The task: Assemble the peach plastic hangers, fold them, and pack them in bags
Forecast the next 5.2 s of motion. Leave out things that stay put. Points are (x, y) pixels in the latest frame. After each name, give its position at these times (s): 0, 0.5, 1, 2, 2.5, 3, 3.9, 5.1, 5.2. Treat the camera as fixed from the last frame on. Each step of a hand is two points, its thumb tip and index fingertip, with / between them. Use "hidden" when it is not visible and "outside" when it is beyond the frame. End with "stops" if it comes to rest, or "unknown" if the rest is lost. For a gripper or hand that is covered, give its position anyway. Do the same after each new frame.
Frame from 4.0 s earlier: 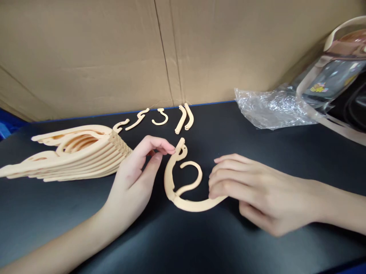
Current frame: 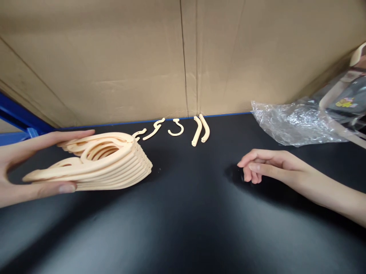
peach hanger hook: (178, 128) (178, 128) (178, 128) (178, 128) hidden hidden (233, 185) (232, 172) (232, 172)
long peach hanger arm: (198, 131) (198, 131) (198, 131) (198, 131) (208, 142) (226, 160) (244, 189) (246, 163) (246, 173)
long peach hanger arm: (206, 128) (206, 128) (206, 128) (206, 128) (206, 128) (236, 161) (238, 169) (252, 159) (254, 170)
small notched peach hanger tip: (139, 134) (139, 134) (139, 134) (169, 140) (183, 143) (216, 234) hidden (153, 193) (158, 191)
small notched peach hanger tip: (155, 129) (155, 129) (155, 129) (155, 129) (185, 122) (193, 179) (214, 188) (199, 171) (201, 173)
right hand: (247, 166)/(239, 170) (246, 167)/(240, 171) (247, 168)/(239, 171) (133, 145)/(129, 136) (185, 151)/(178, 135) (224, 238)/(197, 190) (242, 182)/(222, 173) (261, 170)/(253, 161) (258, 181)/(251, 173)

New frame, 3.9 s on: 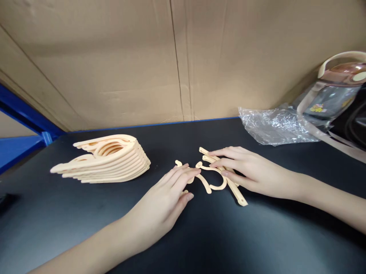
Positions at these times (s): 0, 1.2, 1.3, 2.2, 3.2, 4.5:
peach hanger hook: (216, 177) (214, 165) (214, 165) (213, 166) (213, 170) (218, 164)
long peach hanger arm: (226, 181) (231, 161) (228, 169) (210, 201) (166, 199) (192, 192)
long peach hanger arm: (220, 164) (234, 156) (232, 164) (222, 195) stops
small notched peach hanger tip: hidden (150, 180) (153, 179) (174, 170) stops
small notched peach hanger tip: (198, 177) (187, 164) (188, 165) (183, 160) stops
left hand: (188, 191)/(201, 174) (196, 207)/(202, 168) (193, 197)/(199, 167) (194, 189)/(199, 191) (196, 185)/(193, 171) (195, 198)/(206, 178)
right hand: (223, 174)/(209, 167) (240, 165)/(234, 158) (236, 174)/(230, 167) (224, 168)/(212, 170) (230, 166)/(219, 169) (216, 171)/(215, 168)

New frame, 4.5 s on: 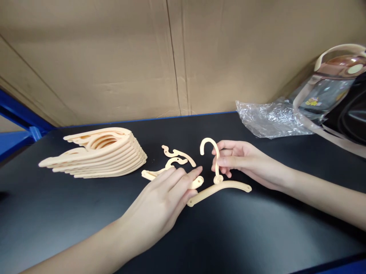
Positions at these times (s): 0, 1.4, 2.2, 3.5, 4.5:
peach hanger hook: (214, 156) (211, 159) (207, 163) (212, 162) (212, 165)
long peach hanger arm: (189, 183) (197, 190) (195, 186) (201, 194) (202, 196)
left hand: (192, 190)/(203, 170) (193, 195)/(203, 192) (194, 189)/(204, 186) (196, 195)/(208, 194) (194, 196)/(210, 194)
right hand: (213, 163)/(212, 160) (213, 174)/(206, 167) (212, 185)/(207, 180) (216, 178)/(214, 167) (217, 180)/(233, 174)

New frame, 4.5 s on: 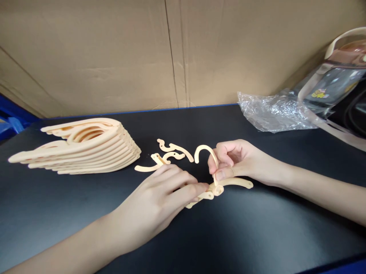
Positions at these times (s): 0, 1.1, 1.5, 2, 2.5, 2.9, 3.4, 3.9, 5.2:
peach hanger hook: (212, 161) (210, 158) (209, 158) (210, 156) (209, 160) (208, 158) (212, 152) (199, 149) (182, 157)
long peach hanger arm: (200, 195) (198, 190) (200, 189) (199, 187) (202, 194) (201, 191) (196, 182) (175, 178) (159, 214)
long peach hanger arm: (224, 183) (224, 183) (224, 183) (224, 183) (224, 183) (224, 183) (224, 183) (218, 185) (215, 184)
left hand: (191, 194)/(209, 193) (189, 189)/(207, 185) (186, 188)/(204, 183) (189, 188)/(203, 189) (190, 192)/(204, 196) (189, 193)/(203, 195) (192, 189)/(200, 180) (178, 182)/(187, 171) (188, 171)/(190, 177)
right hand: (216, 178)/(234, 171) (213, 178)/(211, 174) (213, 173)/(211, 169) (213, 172)/(213, 168) (215, 179)/(216, 174) (212, 177)/(217, 171) (208, 172)/(212, 165) (226, 189)/(221, 188) (222, 185)/(222, 188)

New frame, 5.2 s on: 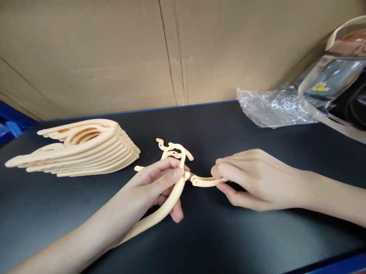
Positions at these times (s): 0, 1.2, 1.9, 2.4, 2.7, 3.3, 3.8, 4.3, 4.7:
peach hanger hook: (181, 156) (186, 160) (188, 161) (191, 161) (193, 168) (208, 153) stops
long peach hanger arm: (158, 214) (166, 215) (169, 215) (180, 216) (197, 225) (220, 194) (223, 188) (219, 191) (218, 191)
long peach hanger arm: (214, 182) (211, 192) (216, 184) (201, 162) (204, 164) (210, 144) (210, 146) stops
small notched peach hanger tip: (164, 158) (164, 158) (164, 158) (164, 158) (164, 158) (164, 158) (164, 158) (176, 160) (172, 169)
left hand: (187, 170)/(189, 176) (195, 182)/(189, 191) (196, 188)/(190, 195) (196, 196)/(201, 202) (200, 207)/(205, 210) (196, 203)/(207, 197) (183, 186)/(194, 182) (166, 169)/(173, 159) (180, 174)/(176, 168)
right hand: (222, 183)/(222, 185) (217, 193)/(225, 196) (214, 190)/(221, 183) (211, 195)/(200, 179) (209, 193)/(210, 188) (227, 154)/(223, 156) (228, 147)/(222, 150) (224, 160)/(220, 169) (229, 168)/(234, 188)

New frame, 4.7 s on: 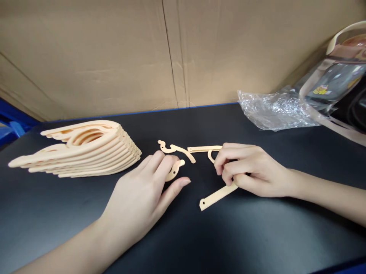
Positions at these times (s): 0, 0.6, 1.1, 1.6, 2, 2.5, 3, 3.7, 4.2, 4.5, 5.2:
long peach hanger arm: (220, 194) (221, 193) (220, 190) (220, 190) (219, 190) (220, 191) (220, 191) (221, 195) (213, 202) (213, 202) (215, 194)
small notched peach hanger tip: (173, 170) (181, 187) (186, 199) (190, 197) (190, 205) (190, 205) (190, 207) (199, 177) (195, 181) (200, 176) hidden
left hand: (181, 176)/(177, 170) (187, 191)/(174, 205) (204, 206)/(178, 213) (205, 207)/(181, 216) (199, 205)/(179, 217) (195, 203)/(185, 212) (192, 206)/(184, 214) (173, 198)/(201, 198) (191, 211)/(192, 213) (198, 213)/(201, 194) (189, 199)/(206, 193)
right hand: (230, 170)/(236, 191) (219, 207)/(214, 194) (217, 205)/(215, 197) (217, 207)/(215, 198) (214, 208)/(214, 198) (216, 207)/(214, 197) (217, 208)/(215, 198) (215, 170)/(210, 171) (216, 151)/(211, 157) (214, 153)/(209, 158) (214, 155)/(211, 159)

